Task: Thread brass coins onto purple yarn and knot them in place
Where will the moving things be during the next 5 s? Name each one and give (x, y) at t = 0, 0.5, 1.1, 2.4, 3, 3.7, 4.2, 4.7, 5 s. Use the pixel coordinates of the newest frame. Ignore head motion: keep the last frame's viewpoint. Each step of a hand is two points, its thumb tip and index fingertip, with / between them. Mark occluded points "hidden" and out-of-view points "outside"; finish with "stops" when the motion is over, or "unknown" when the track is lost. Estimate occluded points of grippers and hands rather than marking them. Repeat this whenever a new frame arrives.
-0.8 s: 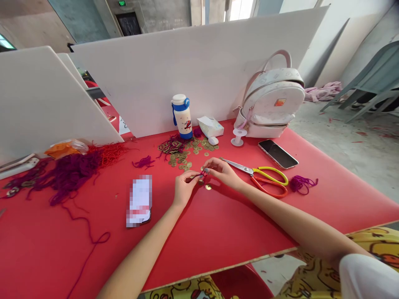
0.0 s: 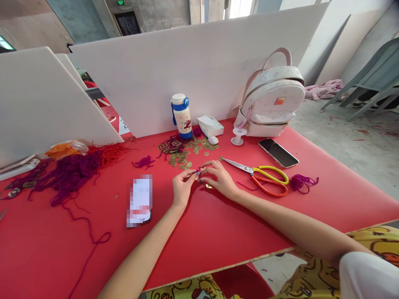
left hand: (197, 172)/(198, 172) (200, 173)/(200, 173) (202, 174)/(201, 174) (201, 174)/(201, 175) (195, 173)/(196, 175) (199, 174)/(201, 176) (205, 178)/(206, 181) (193, 170)/(193, 171) (192, 170)/(192, 170)
right hand: (201, 178)/(201, 177) (198, 184)/(202, 187) (201, 179)/(200, 178) (202, 178)/(202, 167) (203, 178)/(201, 181) (205, 178)/(203, 181) (206, 171)/(209, 179) (200, 186)/(200, 189) (200, 185)/(202, 189)

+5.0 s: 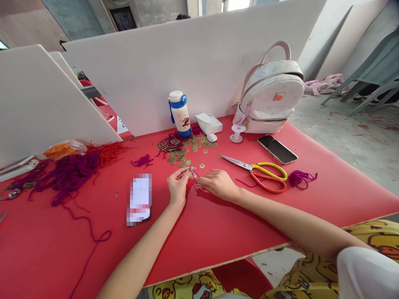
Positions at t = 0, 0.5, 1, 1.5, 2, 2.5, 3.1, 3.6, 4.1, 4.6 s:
purple yarn strand with brass coins: (193, 174) (201, 176) stops
left hand: (191, 168)/(191, 168) (198, 175)/(202, 174) (200, 176)/(203, 176) (199, 175)/(202, 174) (198, 174)/(202, 173) (199, 174)/(202, 173) (199, 174)/(202, 174) (199, 175)/(203, 174) (199, 173)/(202, 173) (199, 174)/(200, 173)
right hand: (199, 183)/(201, 187) (207, 164)/(207, 172) (207, 163)/(205, 171) (204, 170)/(202, 171) (204, 170)/(203, 171) (205, 169)/(203, 170) (204, 171)/(203, 172) (204, 170)/(205, 172) (204, 171)/(204, 171) (211, 156)/(213, 167)

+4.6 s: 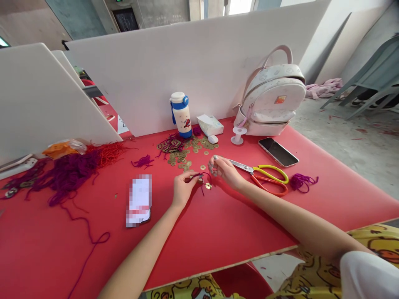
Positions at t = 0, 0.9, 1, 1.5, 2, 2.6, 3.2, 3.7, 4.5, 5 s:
right hand: (213, 157)/(214, 169) (201, 183)/(201, 184) (199, 182)/(201, 180) (205, 169)/(210, 177) (212, 162)/(214, 172) (201, 178)/(200, 182) (204, 176)/(203, 180) (205, 172)/(207, 179) (200, 185)/(201, 187) (201, 185)/(202, 188)

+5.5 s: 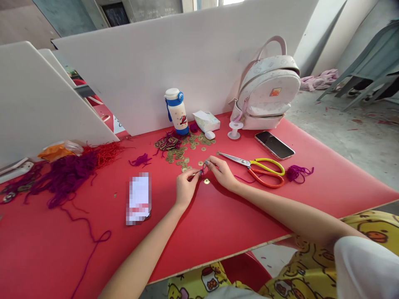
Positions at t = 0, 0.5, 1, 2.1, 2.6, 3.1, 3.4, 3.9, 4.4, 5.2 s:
right hand: (207, 162)/(206, 169) (209, 160)/(205, 167) (202, 167)/(201, 167) (200, 172)/(203, 171) (201, 176)/(205, 174) (203, 170)/(205, 169) (205, 166)/(206, 165) (207, 158)/(207, 160) (205, 161)/(208, 163) (202, 177)/(200, 179)

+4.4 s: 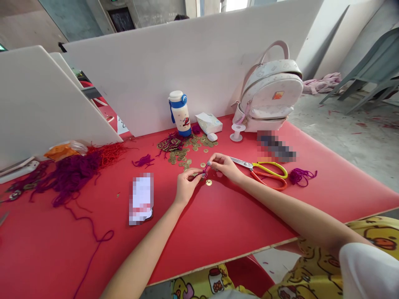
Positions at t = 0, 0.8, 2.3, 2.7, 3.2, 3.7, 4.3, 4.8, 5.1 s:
left hand: (203, 174)/(204, 172) (202, 172)/(203, 172) (203, 173)/(196, 175) (205, 174)/(205, 172) (202, 171)/(201, 172) (199, 170)/(199, 171) (204, 174)/(204, 177) (201, 171)/(200, 172) (204, 174)/(204, 174)
right hand: (208, 162)/(211, 165) (205, 178)/(203, 180) (215, 154)/(211, 168) (216, 154)/(211, 165) (210, 162)/(208, 164) (204, 175)/(201, 178) (204, 172)/(205, 174) (205, 176)/(204, 177) (207, 168)/(209, 175)

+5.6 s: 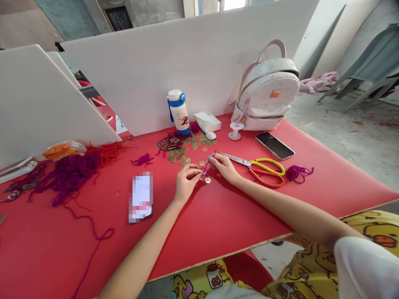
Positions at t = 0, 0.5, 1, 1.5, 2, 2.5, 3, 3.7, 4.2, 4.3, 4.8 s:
purple yarn strand with brass coins: (204, 173) (205, 175) (206, 177) (194, 173) (195, 172) (201, 170) stops
left hand: (204, 173)/(204, 174) (204, 175)/(206, 176) (206, 175)/(206, 177) (194, 166)/(193, 167) (193, 167)/(193, 168) (198, 170)/(200, 168) (199, 170)/(200, 169) (201, 171)/(202, 170) stops
right hand: (209, 157)/(213, 166) (210, 159)/(207, 166) (209, 158)/(213, 168) (201, 175)/(200, 177) (202, 178)/(197, 180) (207, 163)/(205, 168) (208, 160)/(205, 165) (203, 167)/(202, 167) stops

